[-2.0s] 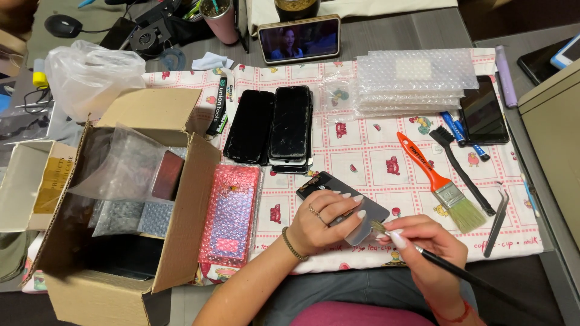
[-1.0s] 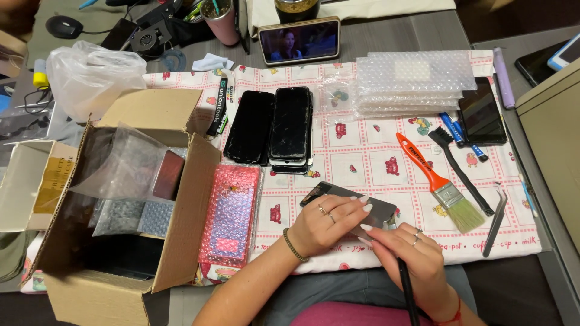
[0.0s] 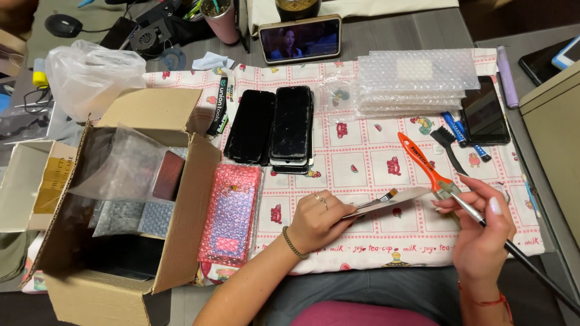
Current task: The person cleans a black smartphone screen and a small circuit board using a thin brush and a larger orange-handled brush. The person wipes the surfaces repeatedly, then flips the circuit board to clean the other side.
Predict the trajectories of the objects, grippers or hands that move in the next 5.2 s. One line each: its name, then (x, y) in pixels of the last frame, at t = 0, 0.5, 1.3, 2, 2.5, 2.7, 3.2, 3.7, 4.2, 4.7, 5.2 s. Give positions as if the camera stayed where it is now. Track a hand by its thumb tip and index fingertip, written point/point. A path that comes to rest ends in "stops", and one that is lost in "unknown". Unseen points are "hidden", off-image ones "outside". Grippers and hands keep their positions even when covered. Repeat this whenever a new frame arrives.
thin black-handled brush: (514, 250) (513, 229) (512, 229) (503, 230) (462, 262) (457, 261) (457, 260) (409, 286) (444, 267) (474, 248) (494, 245)
right hand: (491, 202)/(466, 180) (455, 194)/(456, 198) (458, 194)/(451, 202) (440, 193)/(437, 196) (391, 224)/(392, 223) (401, 215)/(405, 214) (401, 210)/(401, 201) (354, 245)/(356, 234) (387, 221)/(385, 213) (418, 195)/(414, 188) (428, 191)/(423, 189)

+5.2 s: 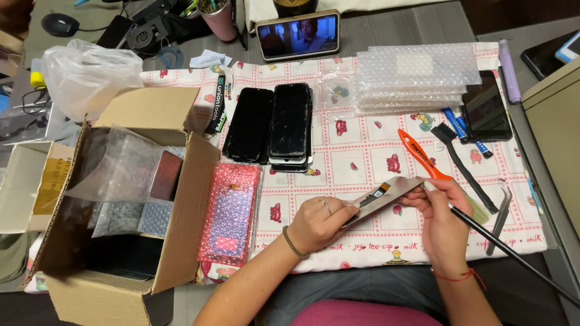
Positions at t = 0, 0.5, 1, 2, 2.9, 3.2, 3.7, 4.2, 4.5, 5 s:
thin black-handled brush: (497, 242) (501, 233) (501, 234) (477, 249) (470, 249) (448, 257) (454, 253) (459, 255) (449, 258) (431, 270)
right hand: (430, 188)/(425, 186) (434, 184)/(426, 184) (432, 185)/(427, 186) (424, 189)/(426, 184) (423, 189)/(424, 184) (403, 205)/(406, 196) (414, 202)/(417, 192) (419, 195)/(421, 188) (407, 203)/(406, 199) (400, 210)/(400, 203)

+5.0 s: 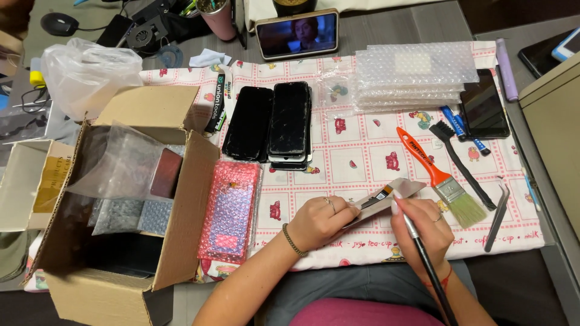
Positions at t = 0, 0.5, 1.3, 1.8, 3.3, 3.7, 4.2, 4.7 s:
smartphone screen panel with silver back and flex cable: (377, 201) (375, 202) (377, 216) (382, 227) (369, 227) (371, 236) (373, 230) (376, 229)
thin black-handled brush: (429, 266) (422, 268) (486, 276) (524, 263) (467, 285) (481, 264) (495, 275) (473, 296)
left hand: (355, 211)/(356, 211) (356, 214)/(356, 210) (347, 224)/(350, 224) (330, 228)/(344, 224) (350, 248)/(364, 226) (361, 241)/(368, 231) (364, 235)/(376, 222) (367, 237)/(378, 222)
right hand: (398, 207)/(398, 200) (392, 211)/(392, 203) (445, 215)/(442, 216) (452, 222)/(441, 219) (400, 231)/(392, 226) (398, 223)/(390, 221) (418, 226)/(401, 223) (417, 232)/(407, 233)

